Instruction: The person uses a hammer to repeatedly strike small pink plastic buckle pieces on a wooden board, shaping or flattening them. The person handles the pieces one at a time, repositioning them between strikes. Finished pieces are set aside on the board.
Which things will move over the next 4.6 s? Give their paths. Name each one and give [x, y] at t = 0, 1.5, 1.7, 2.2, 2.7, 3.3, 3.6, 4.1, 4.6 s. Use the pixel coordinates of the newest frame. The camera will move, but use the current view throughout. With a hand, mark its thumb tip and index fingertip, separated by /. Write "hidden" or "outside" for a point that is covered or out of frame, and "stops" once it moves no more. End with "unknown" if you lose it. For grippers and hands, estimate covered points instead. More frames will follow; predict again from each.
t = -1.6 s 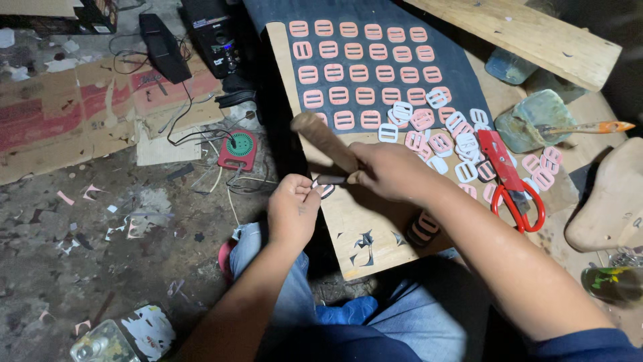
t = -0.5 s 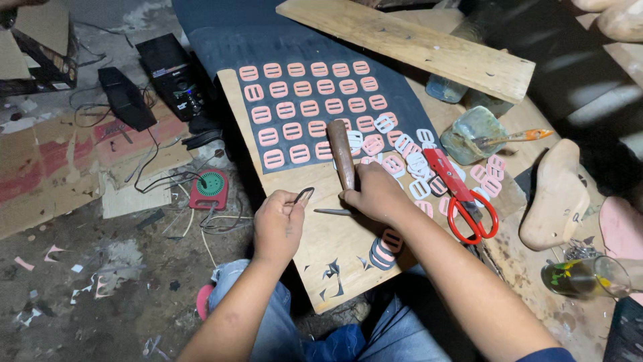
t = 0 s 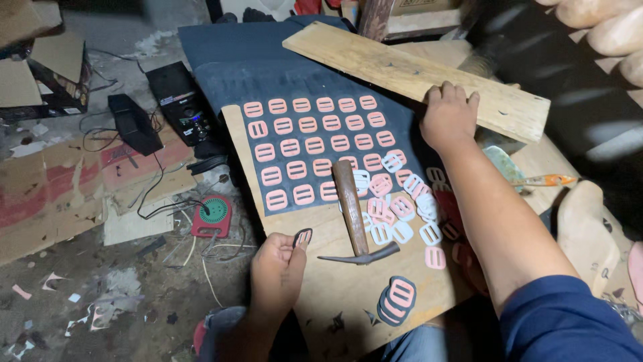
wooden-handled hammer: [352, 213] [352, 213] [352, 213] [352, 213] [350, 197] outside outside outside outside
long wooden plank: [412, 78] outside outside outside stops
pink buckle with dark backing: [302, 238] [236, 307] [238, 312] [265, 335] [265, 348] [272, 352] [272, 356] [274, 349] [279, 356]
left hand: [306, 240]/[302, 240] [239, 317]/[215, 295] [238, 321]/[226, 303] [258, 334]/[259, 319] outside/[265, 338] outside/[269, 360] outside outside/[276, 359] outside/[277, 361]
right hand: [417, 106]/[429, 69] [389, 324]/[388, 323] [391, 336]/[389, 336] [396, 299]/[396, 290] [363, 204]/[352, 203] [350, 326]/[344, 297] [323, 335]/[314, 304] [307, 359]/[304, 337] outside/[375, 343]

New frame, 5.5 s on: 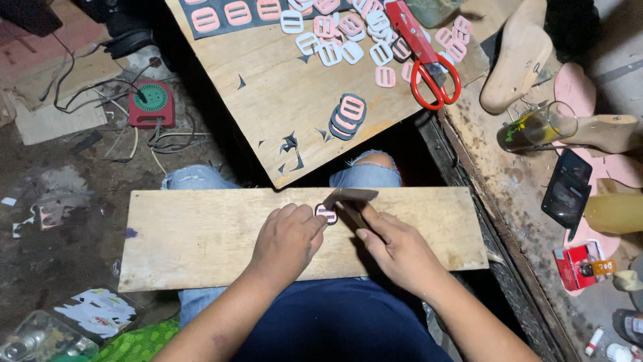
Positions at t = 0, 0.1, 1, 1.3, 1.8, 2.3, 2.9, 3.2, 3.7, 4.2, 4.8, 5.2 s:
wooden-handled hammer: [362, 221] [363, 219] [381, 215] [380, 212] [364, 208] [361, 214] [358, 216] [383, 209] [360, 218] [354, 222] [389, 224] [386, 241]
pink buckle with dark backing: [325, 214] [326, 213] [328, 208] [328, 208] [328, 209] [333, 211] [335, 209] [332, 210] [330, 211] [328, 216] [333, 212] [325, 196]
left hand: [321, 231]/[324, 223] [320, 230]/[323, 223] [324, 230]/[330, 218] [323, 231]/[327, 221] [338, 229]/[328, 216] [323, 232]/[327, 222] [340, 230]/[331, 218] [330, 228]/[334, 216] [324, 231]/[331, 218] [326, 237]/[329, 222] [331, 224]/[334, 216] [324, 203]/[319, 200]
right hand: [368, 232]/[366, 208] [366, 232]/[364, 204] [376, 225]/[374, 202] [374, 225]/[373, 207] [365, 222]/[366, 188] [366, 229]/[364, 200] [363, 229]/[361, 198] [383, 224]/[384, 195] [366, 234]/[364, 205] [360, 234]/[353, 209] [379, 223]/[382, 193] [372, 239]/[370, 214]

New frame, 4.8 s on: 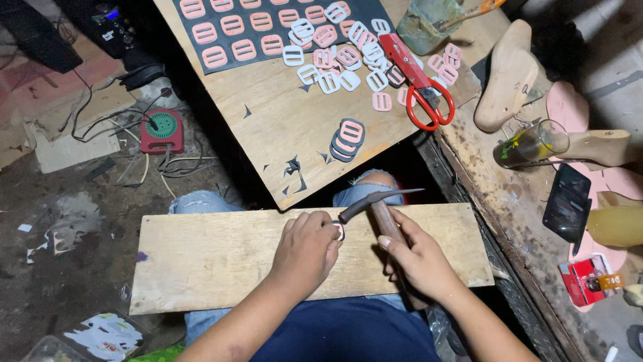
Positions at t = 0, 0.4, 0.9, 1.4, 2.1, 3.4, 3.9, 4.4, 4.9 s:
wooden-handled hammer: [394, 241] [391, 259] [388, 268] [387, 270] [387, 270] [392, 242] [365, 165] [199, 75] [218, 68]
pink buckle with dark backing: [337, 231] [328, 215] [341, 203] [349, 97] stops
pink buckle with dark backing: [351, 132] [351, 132] [351, 132] [351, 132] [327, 190] [240, 191] [238, 118] [238, 124] [236, 123]
left hand: [336, 243]/[339, 235] [328, 222]/[323, 219] [338, 208]/[339, 204] [324, 215]/[324, 200] [315, 193]/[323, 188] [241, 188]/[241, 183] [244, 109]/[241, 104] [243, 112]/[236, 112] [240, 115]/[236, 115]
right hand: [383, 241]/[385, 210] [378, 257]/[374, 232] [365, 239]/[370, 215] [358, 112]/[362, 110] [334, 190]/[334, 185] [424, 250]/[429, 222] [343, 198]/[342, 193] [242, 113]/[243, 91] [253, 114]/[260, 96]

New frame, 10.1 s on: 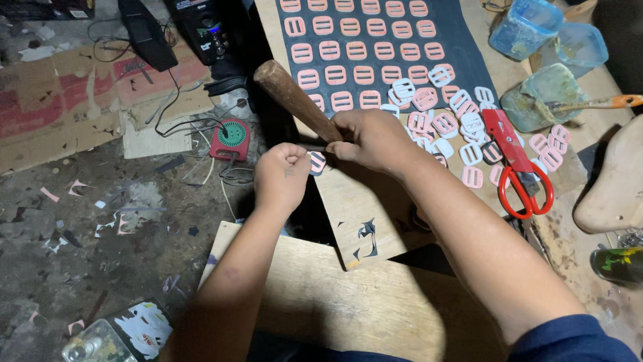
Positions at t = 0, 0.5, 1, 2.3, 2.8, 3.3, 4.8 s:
wooden-handled hammer: [305, 109] [312, 107] [315, 107] [303, 103] [306, 100] [310, 101] [316, 100]

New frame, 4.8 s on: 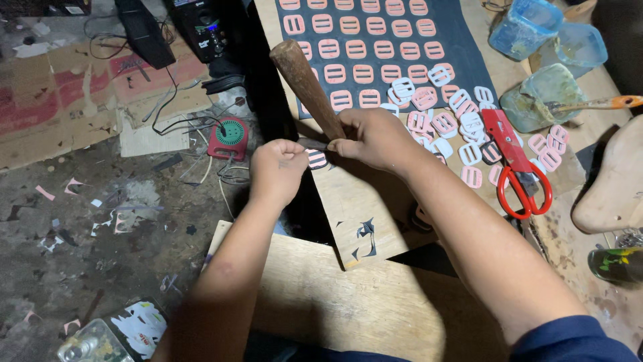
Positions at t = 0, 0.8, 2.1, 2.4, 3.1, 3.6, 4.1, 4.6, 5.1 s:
wooden-handled hammer: [314, 99] [313, 101] [309, 112] [316, 103] [317, 110] [307, 112] [298, 121] [469, 183] [436, 340]
pink buckle with dark backing: [316, 160] [316, 161] [316, 162] [315, 162] [316, 163] [317, 163] [316, 164] [321, 177] [375, 284]
left hand: [310, 149]/[306, 150] [304, 150]/[301, 152] [308, 149]/[305, 150] [313, 153]/[309, 151] [307, 154]/[306, 160] [312, 157]/[307, 155] [310, 159]/[306, 159] [310, 179]/[305, 169] [367, 280]/[372, 270]
right hand: [331, 150]/[335, 135] [332, 152]/[339, 139] [337, 154]/[343, 137] [334, 152]/[342, 136] [338, 157]/[344, 140] [336, 154]/[338, 138] [335, 157]/[337, 141] [414, 191]/[415, 176] [462, 344]/[437, 299]

